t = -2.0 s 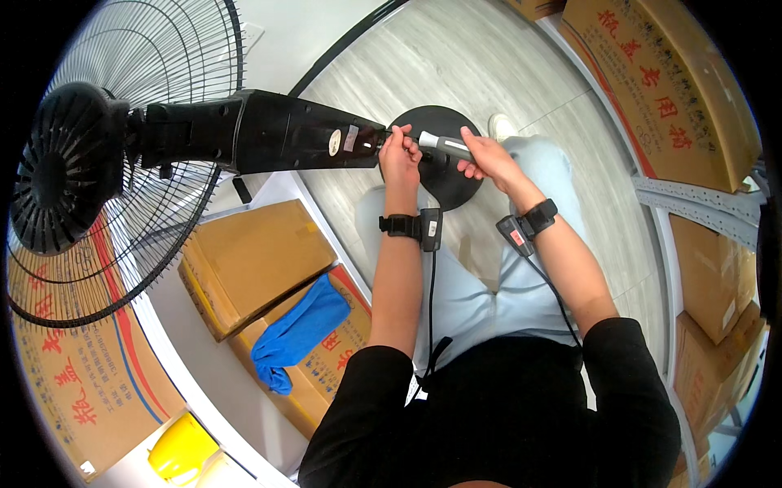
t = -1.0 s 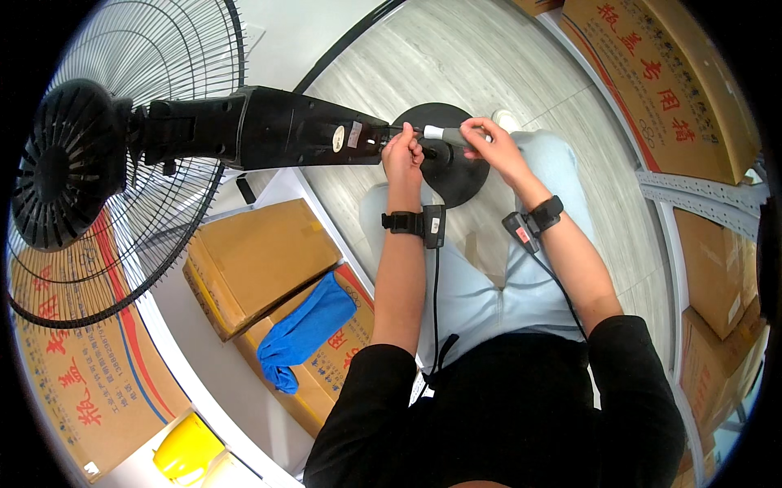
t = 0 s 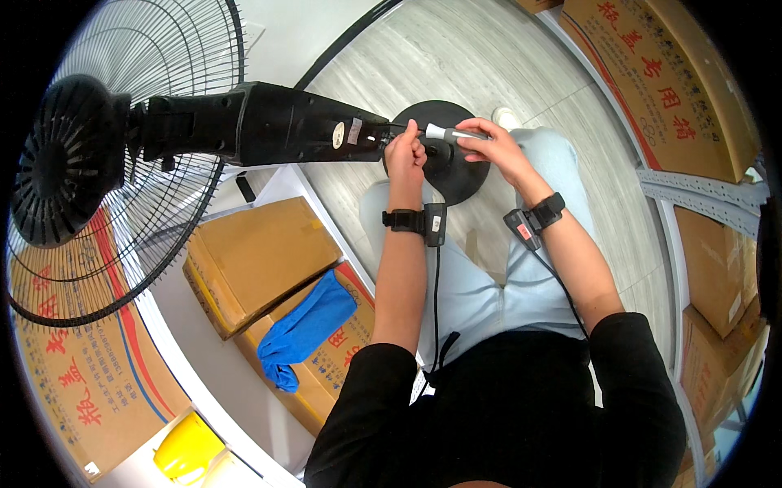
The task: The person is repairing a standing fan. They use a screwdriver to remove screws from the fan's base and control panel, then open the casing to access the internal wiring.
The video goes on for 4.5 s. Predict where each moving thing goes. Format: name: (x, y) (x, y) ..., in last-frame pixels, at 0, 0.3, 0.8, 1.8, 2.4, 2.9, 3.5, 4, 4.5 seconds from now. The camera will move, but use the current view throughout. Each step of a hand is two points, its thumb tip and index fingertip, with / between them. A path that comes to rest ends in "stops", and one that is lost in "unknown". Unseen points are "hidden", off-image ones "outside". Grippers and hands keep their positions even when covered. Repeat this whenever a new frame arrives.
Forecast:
gray and white handled screwdriver: (436, 132) (438, 132) (438, 132) (437, 133) (436, 134) (436, 135) (443, 136) (458, 143) (470, 143)
left hand: (408, 122)/(416, 131) (410, 118)/(417, 128) (408, 118)/(416, 127) (410, 120)/(421, 126) (405, 122)/(418, 124) (408, 122)/(417, 126) (416, 129)/(424, 123) (384, 126)/(402, 119) (392, 126)/(407, 122)
right hand: (463, 136)/(458, 127) (461, 130)/(457, 127) (463, 128)/(457, 123) (459, 130)/(455, 125) (458, 131)/(455, 125) (460, 130)/(455, 125) (459, 142)/(455, 138) (476, 147)/(470, 142) (488, 148)/(482, 142)

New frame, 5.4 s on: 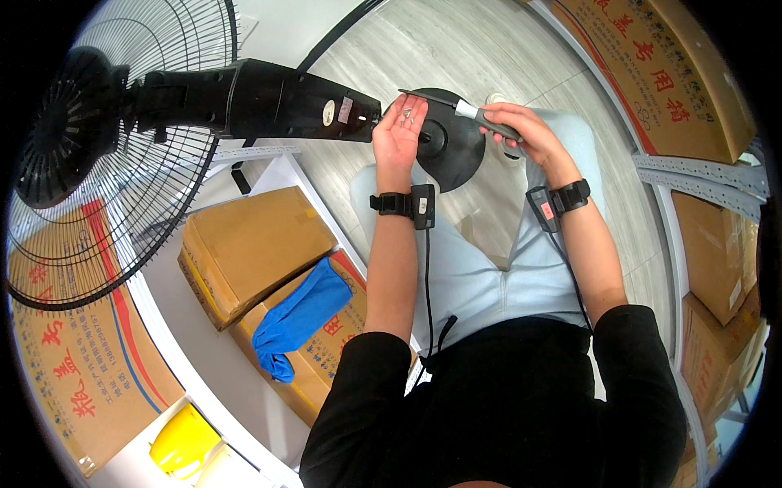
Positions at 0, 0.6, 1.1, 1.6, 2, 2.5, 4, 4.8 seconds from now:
gray and white handled screwdriver: (467, 110) (464, 108) (464, 109) (462, 109) (461, 108) (437, 107) (415, 96) (417, 96)
handful of small silver screws: (406, 115) (409, 113) (409, 114) (407, 114) (403, 116) (402, 120) (404, 141) (399, 112)
left hand: (392, 106)/(403, 96) (399, 106)/(406, 96) (400, 107)/(406, 96) (394, 104)/(405, 97) (376, 104)/(403, 98) (390, 111)/(400, 106) (395, 127)/(398, 125) (383, 109)/(395, 90)
right hand: (490, 114)/(479, 112) (487, 111)/(476, 110) (487, 112)/(476, 110) (485, 111)/(475, 110) (485, 111)/(474, 111) (460, 113)/(452, 109) (437, 91)/(429, 95) (439, 94)/(433, 99)

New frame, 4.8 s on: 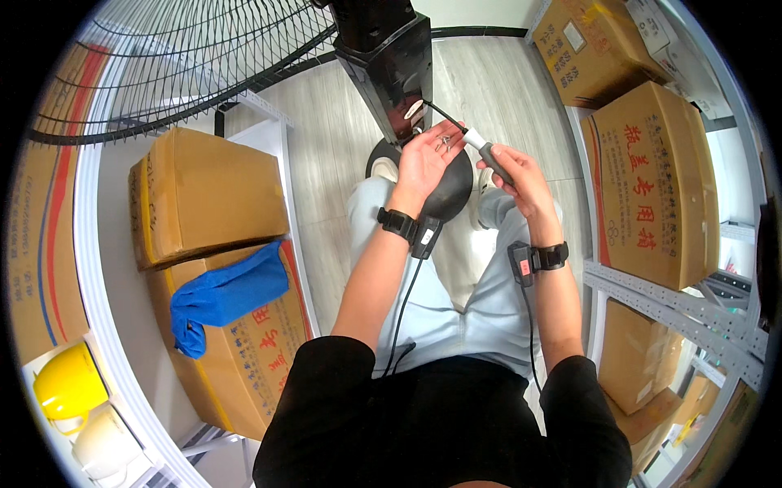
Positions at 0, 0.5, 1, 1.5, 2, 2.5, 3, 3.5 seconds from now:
left hand: (435, 131)/(452, 123) (439, 131)/(452, 128) (434, 129)/(454, 132) (433, 129)/(451, 127) (430, 127)/(451, 126) (431, 126)/(452, 126) (444, 133)/(454, 126) (461, 144)/(467, 139)
right hand: (496, 148)/(482, 148) (511, 150)/(484, 152) (521, 146)/(487, 150) (513, 149)/(497, 147) (507, 153)/(501, 144) (515, 151)/(493, 163) (503, 157)/(497, 155) (492, 171)/(503, 157)

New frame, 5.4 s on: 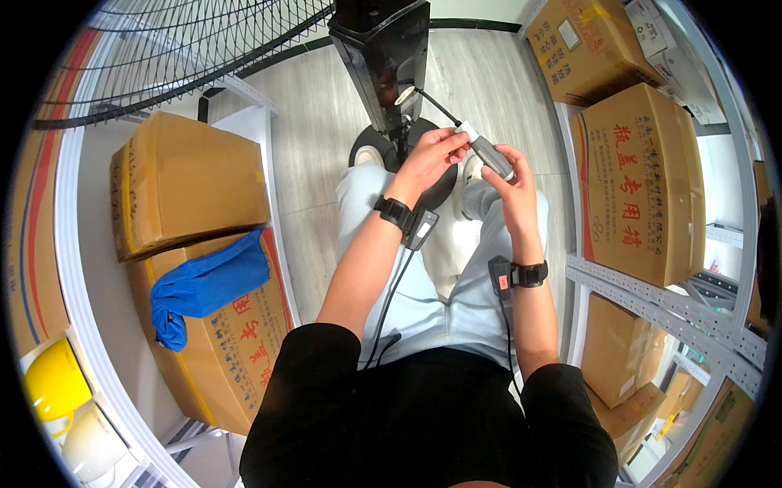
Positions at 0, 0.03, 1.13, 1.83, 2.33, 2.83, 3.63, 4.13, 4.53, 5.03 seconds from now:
gray and white handled screwdriver: (468, 132) (467, 132) (469, 134) (479, 140) (488, 159) (506, 121) (494, 98) stops
handful of small silver screws: hidden hidden hidden hidden (435, 133) (432, 145) (417, 148) (422, 145) hidden hidden
left hand: (462, 135)/(468, 139) (462, 135)/(468, 139) (464, 138)/(469, 141) (455, 137)/(465, 125) (427, 112)/(447, 113) (429, 130)/(442, 128) (419, 134)/(426, 132) (423, 133)/(430, 130) (430, 132)/(442, 129) (453, 98)/(475, 99)
right hand: (501, 154)/(493, 146) (502, 154)/(496, 144) (496, 155)/(492, 150) (501, 163)/(503, 153) (513, 181)/(515, 171) (536, 153)/(539, 139) (524, 133)/(527, 123) (522, 133)/(534, 113) (525, 127)/(524, 122) (540, 127)/(521, 122)

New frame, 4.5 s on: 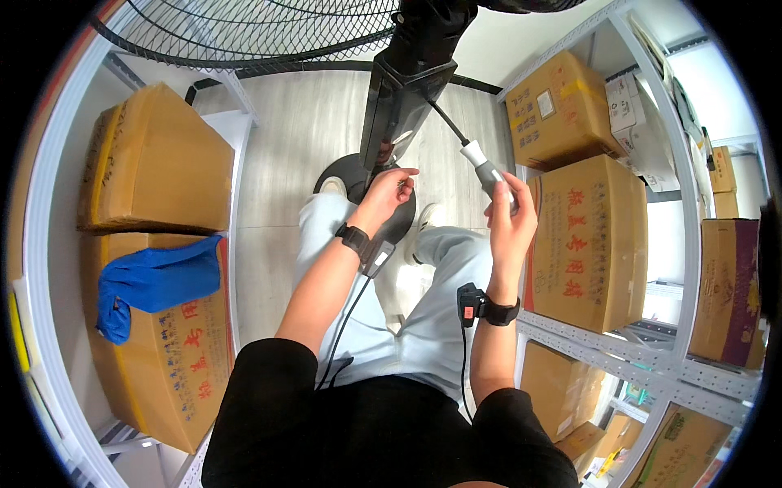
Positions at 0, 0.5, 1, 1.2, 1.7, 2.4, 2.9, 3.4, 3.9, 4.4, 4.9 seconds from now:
left hand: (406, 175)/(417, 174) (443, 148)/(460, 153) (483, 156)/(477, 173) (488, 154)/(480, 173) (491, 157)/(484, 178) (491, 155)/(478, 179) (486, 153)/(489, 175) (486, 151)/(493, 169) (485, 150)/(493, 167) (484, 149)/(492, 168) (480, 143)/(489, 161)
right hand: (499, 184)/(498, 179) (511, 186)/(495, 179) (498, 191)/(497, 184) (503, 190)/(516, 178) (506, 187)/(515, 177) (498, 190)/(517, 176) (487, 201)/(496, 184) (494, 199)/(509, 184) (497, 194)/(506, 181) (499, 193)/(501, 184) (502, 194)/(509, 181)

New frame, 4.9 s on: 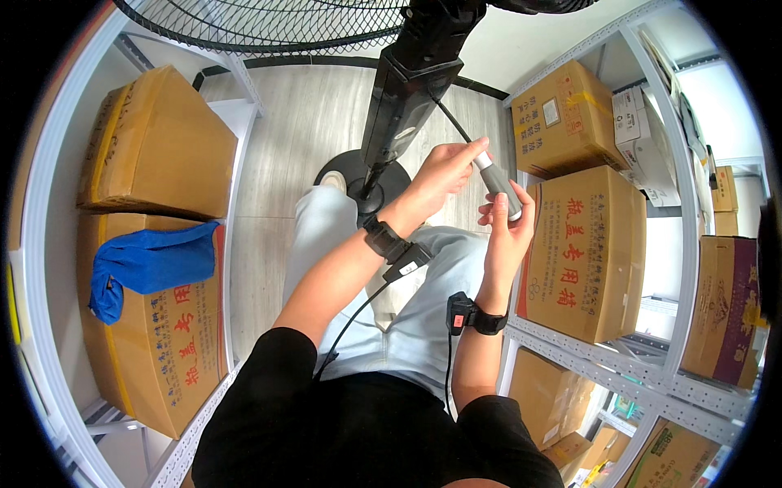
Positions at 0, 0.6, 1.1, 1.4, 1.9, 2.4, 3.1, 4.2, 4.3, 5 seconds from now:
gray and white handled screwdriver: (480, 156) (489, 189) (484, 215) (453, 207) (427, 216) (431, 200) (443, 219) (413, 199) (407, 199) (418, 201)
handful of small silver screws: hidden hidden hidden (400, 202) (407, 208) (414, 214) (422, 229) hidden hidden hidden
left hand: (481, 143)/(489, 162) (437, 119)/(461, 133) (406, 165)/(423, 176) (402, 188)/(418, 188) (407, 182)/(423, 205) (411, 188)/(435, 193) (421, 200)/(446, 203) (403, 185)/(419, 191) (396, 185)/(413, 191) (408, 188)/(422, 195)
right hand: (500, 195)/(508, 183) (506, 226)/(518, 213) (510, 243)/(505, 236) (479, 233)/(468, 235) (461, 234)/(452, 233) (451, 219)/(434, 207) (435, 213)/(429, 199) (611, 303)/(607, 306) (603, 297)/(603, 299) (614, 300)/(609, 302)

